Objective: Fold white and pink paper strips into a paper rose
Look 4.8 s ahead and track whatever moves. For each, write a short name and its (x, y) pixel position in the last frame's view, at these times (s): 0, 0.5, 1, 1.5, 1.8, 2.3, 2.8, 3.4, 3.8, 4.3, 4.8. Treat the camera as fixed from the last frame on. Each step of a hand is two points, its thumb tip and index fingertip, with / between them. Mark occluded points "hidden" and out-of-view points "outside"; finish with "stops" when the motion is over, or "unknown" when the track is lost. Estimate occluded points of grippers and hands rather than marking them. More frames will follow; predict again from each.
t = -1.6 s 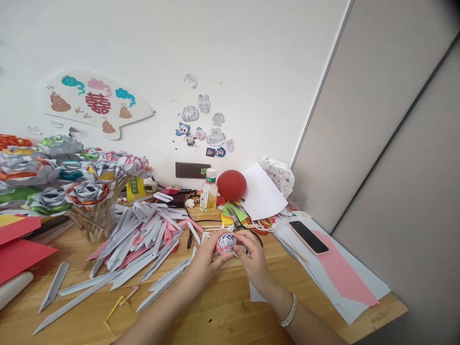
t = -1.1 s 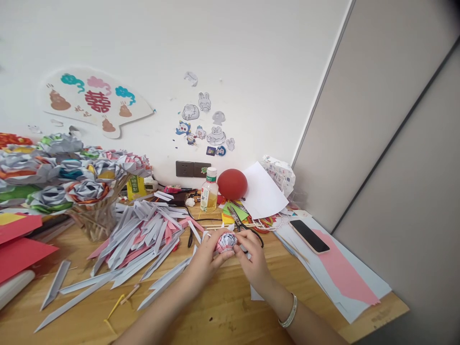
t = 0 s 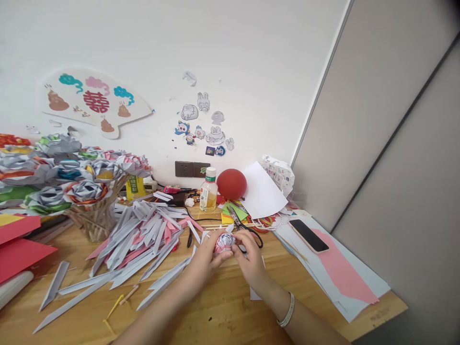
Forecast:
white and pink paper rose: (225, 243) (234, 253) (231, 260) (226, 270) (227, 272) (230, 275) (229, 277) (222, 271) (225, 248) (223, 255) (224, 254)
left hand: (230, 250)/(230, 233) (235, 267)/(234, 239) (235, 270)/(236, 248) (233, 253)/(226, 257) (232, 255)/(226, 258) (229, 258)/(224, 259) (223, 260)/(222, 264) (227, 249)/(226, 252) (226, 239)/(225, 238) (227, 243)/(224, 253) (228, 245)/(223, 254)
right hand: (234, 244)/(230, 237) (236, 235)/(233, 246) (233, 247)/(233, 251) (228, 253)/(232, 253) (226, 255)/(228, 255) (226, 258)/(228, 259) (228, 261)/(229, 264) (228, 256)/(230, 257) (233, 241)/(234, 235) (231, 246)/(230, 252) (232, 245)/(231, 251)

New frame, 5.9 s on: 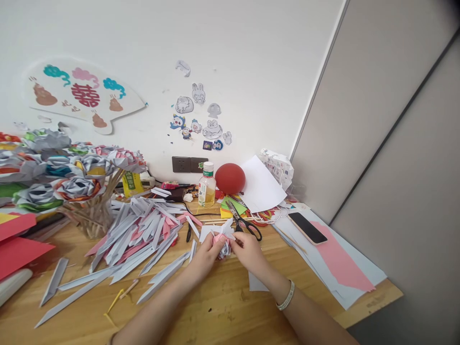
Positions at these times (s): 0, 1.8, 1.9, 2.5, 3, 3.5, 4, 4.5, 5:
right hand: (230, 240)/(231, 250) (230, 241)/(222, 230) (230, 244)/(221, 231) (231, 239)/(226, 232) (234, 236)/(228, 240) (235, 237)/(231, 245) (232, 239)/(222, 234) stops

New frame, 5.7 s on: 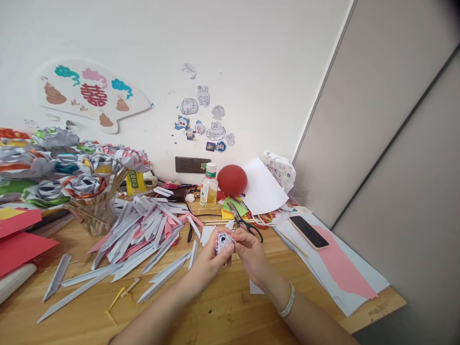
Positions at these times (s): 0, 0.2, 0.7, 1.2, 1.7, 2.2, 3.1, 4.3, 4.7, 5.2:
white and pink paper rose: (224, 243) (225, 241) (224, 244) (226, 249) (225, 245) (229, 251) (228, 253) (231, 272) stops
left hand: (234, 243)/(233, 238) (234, 242)/(232, 236) (235, 246)/(234, 239) (238, 254)/(237, 242) (236, 257)/(234, 230) (234, 268)/(223, 220) (229, 239)/(229, 225) (230, 255)/(226, 256) (226, 258)/(223, 262) (225, 256)/(224, 261)
right hand: (235, 245)/(233, 241) (234, 244)/(229, 240) (234, 245)/(233, 244) (234, 247)/(236, 241) (246, 243)/(244, 237) (237, 237)/(238, 235) (235, 240)/(238, 239) (228, 255)/(231, 252) stops

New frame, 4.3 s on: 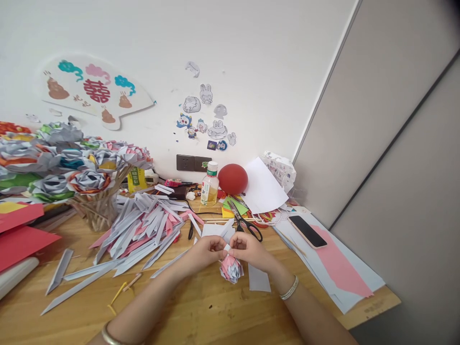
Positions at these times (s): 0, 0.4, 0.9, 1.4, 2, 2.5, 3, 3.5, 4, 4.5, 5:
white and pink paper rose: (231, 268) (231, 269) (231, 268) (226, 242) (222, 249) stops
left hand: (230, 252)/(226, 253) (226, 255)/(223, 259) (225, 254)/(224, 258) (234, 252)/(228, 222) (232, 256)/(232, 236) (229, 247)/(232, 241) (227, 250)/(233, 243) (226, 246)/(231, 236) (228, 245)/(232, 240) (232, 247)/(233, 241) (234, 249)/(235, 245)
right hand: (229, 253)/(231, 249) (228, 254)/(232, 252) (229, 252)/(230, 251) (235, 233)/(237, 235) (232, 240)/(230, 245) (230, 240)/(226, 241) (231, 242)/(228, 246) (233, 242)/(225, 239) (234, 240)/(232, 234) (230, 242)/(230, 242) (232, 244)/(231, 243)

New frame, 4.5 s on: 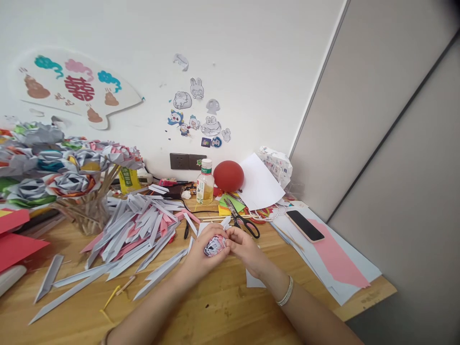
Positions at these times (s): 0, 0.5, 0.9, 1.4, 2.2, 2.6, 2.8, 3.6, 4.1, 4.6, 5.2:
white and pink paper rose: (215, 246) (217, 248) (217, 248) (218, 250) (220, 253) (220, 255) (224, 252) (226, 250) (224, 253) (226, 257) (227, 268)
left hand: (228, 246)/(229, 239) (230, 247)/(230, 243) (229, 246)/(230, 244) (231, 251)/(233, 249) (232, 253)/(234, 250) (231, 255)/(233, 255) (232, 255)/(235, 242) (229, 261)/(229, 223) (229, 264)/(230, 229) (230, 252)/(234, 238) (227, 250)/(222, 252)
right hand: (226, 241)/(226, 240) (227, 242)/(226, 242) (230, 244)/(229, 242) (230, 248)/(231, 245) (233, 249)/(233, 245) (229, 253)/(232, 246) (232, 243)/(232, 244) (229, 236)/(227, 235) (227, 238)/(229, 242) (228, 239)/(230, 243) (224, 252)/(225, 248)

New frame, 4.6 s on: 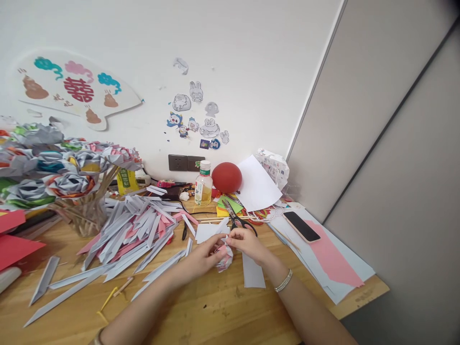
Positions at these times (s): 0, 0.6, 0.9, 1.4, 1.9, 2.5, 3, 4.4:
white and pink paper rose: (224, 258) (225, 269) (224, 268) (226, 235) (219, 242) (218, 245) (213, 241) (217, 247)
left hand: (228, 253)/(232, 239) (225, 251)/(220, 253) (223, 252)/(218, 257) (223, 257)/(226, 224) (225, 246)/(225, 232) (223, 249)/(223, 236) (225, 245)/(222, 233) (227, 246)/(226, 248)
right hand: (226, 240)/(228, 244) (222, 253)/(223, 249) (221, 252)/(227, 250) (232, 229)/(237, 234) (225, 236)/(226, 239) (225, 239)/(226, 243) (226, 239)/(227, 235) (226, 242)/(228, 242)

